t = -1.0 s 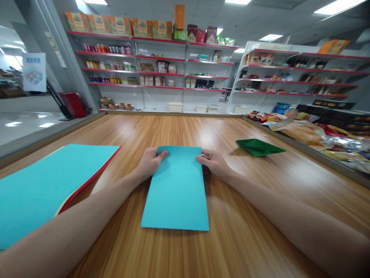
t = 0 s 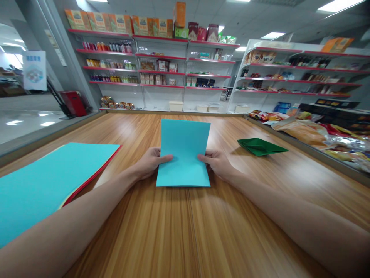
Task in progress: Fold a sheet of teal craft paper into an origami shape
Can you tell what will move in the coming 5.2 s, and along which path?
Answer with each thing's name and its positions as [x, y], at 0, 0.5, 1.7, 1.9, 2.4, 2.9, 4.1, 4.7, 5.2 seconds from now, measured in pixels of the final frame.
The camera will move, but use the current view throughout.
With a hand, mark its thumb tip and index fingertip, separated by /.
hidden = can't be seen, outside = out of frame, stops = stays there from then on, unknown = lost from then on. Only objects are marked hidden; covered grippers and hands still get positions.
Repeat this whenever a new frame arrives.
folded teal paper sheet: [184, 153] [182, 146] [178, 143] [180, 145] [183, 151] [182, 171] [177, 182] [179, 180] [178, 176]
left hand: [174, 158]/[176, 153] [176, 159]/[177, 156] [174, 156]/[174, 153] [176, 159]/[175, 157] [177, 163]/[177, 158] [175, 156]/[178, 155] [176, 159]/[176, 160] [175, 156]/[172, 162] [173, 154]/[171, 159]
right hand: [197, 157]/[195, 158] [196, 160]/[195, 161] [194, 159]/[198, 168] [196, 158]/[203, 168] [199, 154]/[205, 165] [197, 154]/[204, 167] [199, 151]/[203, 166] [195, 158]/[200, 170] [196, 158]/[207, 178]

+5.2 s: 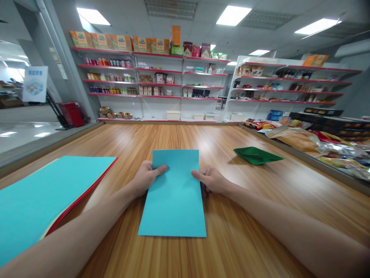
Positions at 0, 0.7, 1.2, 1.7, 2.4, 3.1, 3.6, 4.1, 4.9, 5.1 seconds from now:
folded teal paper sheet: [175, 191] [174, 187] [173, 179] [169, 173] [166, 171] [170, 174] [173, 187] [173, 189] [170, 200] [167, 199]
left hand: [169, 168]/[167, 172] [167, 165]/[165, 169] [163, 162]/[163, 162] [159, 158]/[157, 158] [156, 157]/[154, 157] [160, 159]/[158, 159] [165, 168]/[165, 167] [164, 169]/[166, 169] [183, 194]/[186, 175] [186, 200]/[184, 173]
right hand: [192, 171]/[204, 192] [192, 177]/[206, 196] [191, 178]/[206, 195] [191, 179]/[206, 193] [190, 183]/[205, 194] [192, 176]/[207, 192] [192, 177]/[200, 187] [196, 179]/[199, 186] [189, 186]/[192, 187] [188, 194]/[194, 196]

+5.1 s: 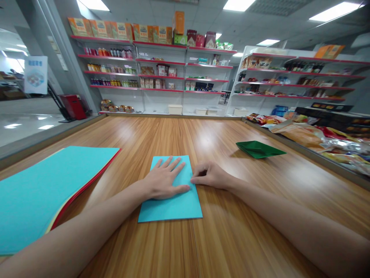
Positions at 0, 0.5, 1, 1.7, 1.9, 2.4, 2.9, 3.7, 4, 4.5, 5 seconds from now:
folded teal paper sheet: [171, 186] [170, 186] [156, 173] [158, 176] [163, 179] [167, 183] [170, 186] [171, 186] [172, 187] [170, 185] [173, 183]
left hand: [189, 188]/[187, 163] [198, 202]/[193, 169] [179, 173]/[172, 157] [183, 179]/[178, 160] unknown
right hand: [191, 181]/[197, 184] [192, 183]/[195, 183] [187, 189]/[187, 187] [188, 186]/[188, 184] [188, 186]/[188, 183] [189, 183]/[189, 181] [192, 176]/[192, 176] [192, 169]/[192, 168] [192, 166]/[192, 165] [188, 156]/[189, 155] [197, 171]/[198, 173]

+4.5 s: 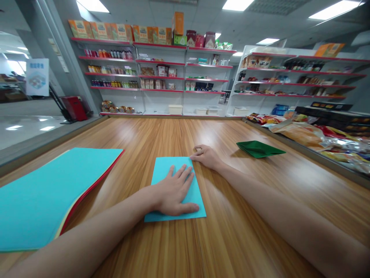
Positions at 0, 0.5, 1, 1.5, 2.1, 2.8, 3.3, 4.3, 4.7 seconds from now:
folded teal paper sheet: [174, 186] [177, 185] [177, 183] [176, 182] [174, 183] [175, 183] [172, 179] [168, 176] [169, 177]
left hand: [200, 213]/[196, 176] [203, 212]/[198, 172] [202, 206]/[196, 169] [201, 204]/[196, 170] unknown
right hand: [190, 158]/[190, 157] [199, 172]/[200, 174] [202, 192]/[202, 190] [198, 180]/[197, 178] [193, 167]/[193, 166] [191, 154]/[189, 154] [194, 184]/[196, 186] [196, 190]/[200, 192] [197, 188]/[200, 190]

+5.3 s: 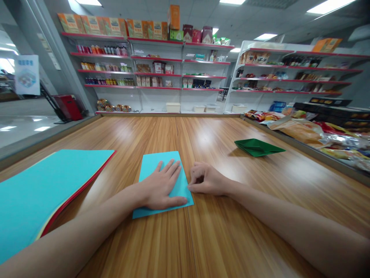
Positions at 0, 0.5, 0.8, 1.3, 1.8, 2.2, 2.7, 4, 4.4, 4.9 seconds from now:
folded teal paper sheet: [162, 181] [162, 181] [162, 181] [166, 184] [167, 186] [167, 188] [169, 191] [172, 203] [175, 209] [174, 207]
left hand: [185, 200]/[183, 167] [185, 203]/[185, 170] [187, 203]/[185, 170] [192, 212]/[190, 173] [191, 218]/[191, 176] [192, 222]/[192, 177] [196, 226]/[192, 178] [207, 247]/[199, 190] [210, 260]/[203, 196] [211, 255]/[203, 191]
right hand: [188, 187]/[194, 190] [187, 184]/[194, 186] [187, 179]/[190, 182] [189, 180]/[194, 184] [190, 175]/[195, 179] [190, 173]/[193, 176] [191, 170]/[193, 173] [191, 164]/[193, 168] [190, 162]/[193, 166] [194, 165]/[197, 168]

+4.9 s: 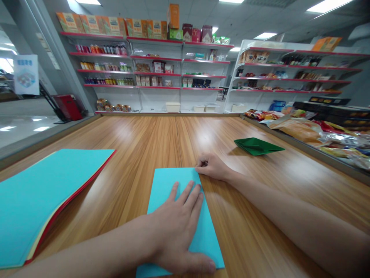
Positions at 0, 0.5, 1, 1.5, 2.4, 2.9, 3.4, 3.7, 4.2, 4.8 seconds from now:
folded teal paper sheet: [177, 215] [176, 207] stops
left hand: [223, 275]/[209, 198] [216, 257]/[204, 191] [209, 230]/[202, 189] [210, 231]/[203, 187] [206, 220]/[203, 186] unknown
right hand: [198, 169]/[201, 172] [198, 171]/[201, 174] [199, 176]/[204, 177] [201, 183]/[207, 183] [203, 194]/[212, 195] [204, 195]/[213, 198] [206, 211]/[217, 215] [206, 219]/[219, 223] [211, 253]/[220, 255] [204, 192]/[213, 197]

